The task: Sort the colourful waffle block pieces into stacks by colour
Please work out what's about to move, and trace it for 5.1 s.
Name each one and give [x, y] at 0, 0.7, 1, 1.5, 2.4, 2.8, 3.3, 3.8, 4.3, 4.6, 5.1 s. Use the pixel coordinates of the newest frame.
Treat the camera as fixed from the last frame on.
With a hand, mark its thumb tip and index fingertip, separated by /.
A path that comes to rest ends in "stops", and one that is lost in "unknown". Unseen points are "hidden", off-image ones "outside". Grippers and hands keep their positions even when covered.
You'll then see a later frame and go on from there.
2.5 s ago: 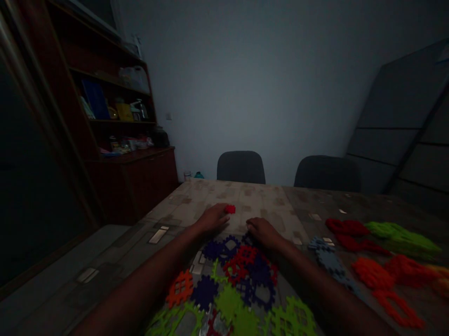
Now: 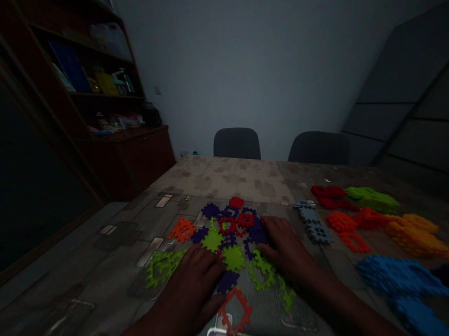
purple solid waffle block: [228, 280] [234, 287] [234, 287] [234, 287] [240, 284] [237, 277] [238, 280] [284, 313] [280, 312] stops
purple solid waffle blocks: [258, 231] [261, 225] [283, 247] [302, 268] [304, 289] [293, 293] [307, 266] [300, 286] [282, 305] [279, 308] [273, 298]
green solid waffle block: [234, 258] [238, 254] [234, 245] stops
green frame waffle block: [175, 260] [185, 262] stops
green window waffle block: [261, 261] [270, 254] stops
left hand: [224, 290]/[229, 269] [212, 287]/[231, 259] [214, 280]/[231, 267] [219, 301]/[245, 280] [223, 292]/[255, 273] [218, 282]/[243, 255] [227, 296]/[238, 268] outside/[271, 297] outside/[238, 312] [240, 262]/[255, 240] [260, 238]/[271, 221]
right hand: [262, 245]/[258, 223] [259, 236]/[256, 215] [282, 258]/[275, 237] [303, 283]/[294, 257] [311, 313]/[292, 276] [301, 325]/[279, 281] [306, 281]/[297, 254] [297, 307]/[288, 270] [283, 325]/[272, 292] [279, 320]/[271, 297] [277, 333]/[264, 278]

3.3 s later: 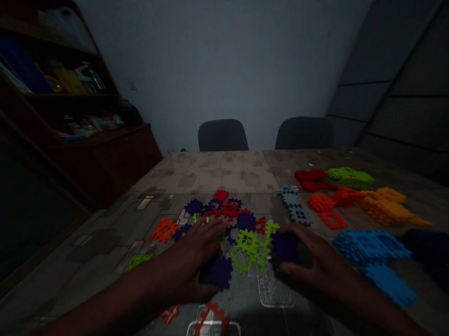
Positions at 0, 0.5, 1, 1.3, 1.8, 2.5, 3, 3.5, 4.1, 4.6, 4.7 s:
purple solid waffle block: [219, 273] [264, 296] [259, 297] stops
purple solid waffle blocks: [285, 249] [279, 269] [265, 289] [264, 291] [257, 283] hidden hidden hidden hidden hidden hidden
purple solid waffle block: [246, 221] [246, 221] [246, 221] [246, 221] [249, 220] hidden hidden [259, 290] stops
purple solid waffle block: [182, 232] [182, 232] [182, 232] [182, 232] [182, 232] [182, 232] [182, 232] [183, 231] [184, 229] [171, 215] [181, 214]
left hand: [208, 289]/[221, 260] [239, 329]/[251, 284] outside/[220, 302] [222, 254]/[236, 232] [243, 229]/[254, 210] [246, 315]/[274, 267] [258, 301]/[270, 274] [189, 232]/[199, 231] [173, 241]/[193, 223] [167, 221]/[174, 199] [176, 222]/[181, 197]
right hand: [283, 264]/[276, 239] [277, 289]/[268, 256] [266, 307]/[256, 277] [264, 302]/[257, 282] [260, 315]/[248, 266] [282, 265]/[268, 261] [281, 267]/[266, 261] [274, 258]/[264, 248] [241, 246]/[238, 229] [239, 250]/[234, 227] [237, 250]/[232, 227]

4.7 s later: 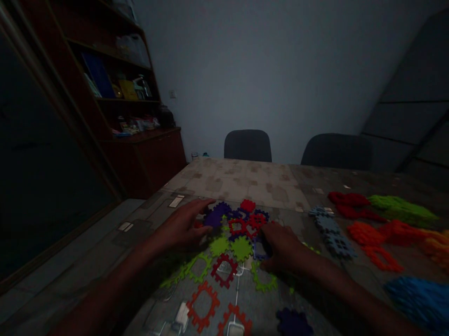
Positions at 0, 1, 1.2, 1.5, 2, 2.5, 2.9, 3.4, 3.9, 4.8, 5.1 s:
purple solid waffle block: [214, 218] [294, 329] [295, 332] [297, 330] [294, 321] [294, 321] [294, 321] [294, 321] hidden hidden hidden
purple solid waffle block: [223, 208] [223, 208] [223, 208] [223, 208] [222, 209] [212, 198] [221, 210] [251, 240] [282, 272] [291, 320] hidden
purple frame waffle block: [260, 248] [320, 277] [319, 287] [310, 286] [308, 289] [314, 283] stops
green solid waffle block: [242, 247] [242, 247] [242, 247] [242, 247] [242, 247] [242, 247] [234, 261] hidden hidden [235, 261] [235, 261]
left hand: [208, 226]/[214, 202] outside/[299, 303] outside/[302, 310] outside/[298, 312] [221, 214]/[225, 201] [215, 205]/[215, 194] [223, 214]/[223, 205] [245, 239]/[247, 229] [278, 287]/[272, 252] outside/[286, 293] outside/[289, 287]
right hand: [265, 268]/[259, 242] [330, 276]/[320, 263] [333, 292]/[325, 281] [320, 284]/[311, 271] [306, 267]/[299, 275] [274, 233]/[267, 240] [241, 254]/[230, 249] [260, 264]/[258, 225] [280, 298]/[279, 250] [296, 327]/[286, 298] [303, 333]/[302, 313]

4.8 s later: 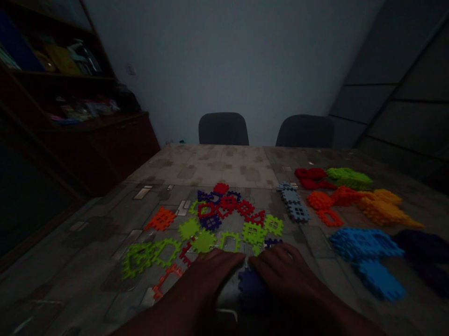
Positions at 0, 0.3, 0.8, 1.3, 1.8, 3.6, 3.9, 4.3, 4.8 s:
purple solid waffle block: [253, 289] [254, 287] [255, 288] [258, 290] [259, 289] [258, 284] [309, 291] outside outside
left hand: [235, 327]/[247, 260] [247, 318]/[252, 255] [240, 317]/[251, 262] [229, 306]/[238, 297] [249, 326]/[256, 266] unknown
right hand: [258, 285]/[250, 264] [264, 287]/[263, 273] [265, 306]/[261, 278] [263, 312]/[261, 277] [254, 300]/[255, 273] [263, 285]/[266, 277] [324, 317]/[309, 280] outside/[440, 281] outside/[439, 271]

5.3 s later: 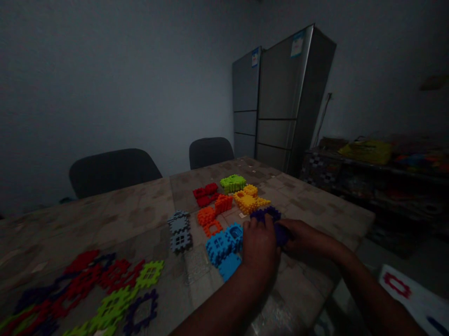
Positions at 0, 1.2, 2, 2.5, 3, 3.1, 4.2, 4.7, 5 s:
purple solid waffle block: [281, 235] [276, 240] [274, 240] [269, 235] [274, 231] [272, 230] [273, 235] stops
left hand: [279, 247]/[268, 217] [272, 243]/[271, 241] [264, 239]/[273, 239] [180, 262]/[195, 249] [150, 281]/[168, 268] [171, 260]/[185, 251] [255, 220]/[254, 215] stops
right hand: [286, 245]/[272, 234] [287, 241]/[277, 237] [274, 250]/[272, 228] [267, 242]/[274, 219] [272, 235]/[276, 217] [271, 235]/[275, 217] [280, 243]/[278, 227] [289, 243]/[287, 231] [279, 244]/[280, 228]

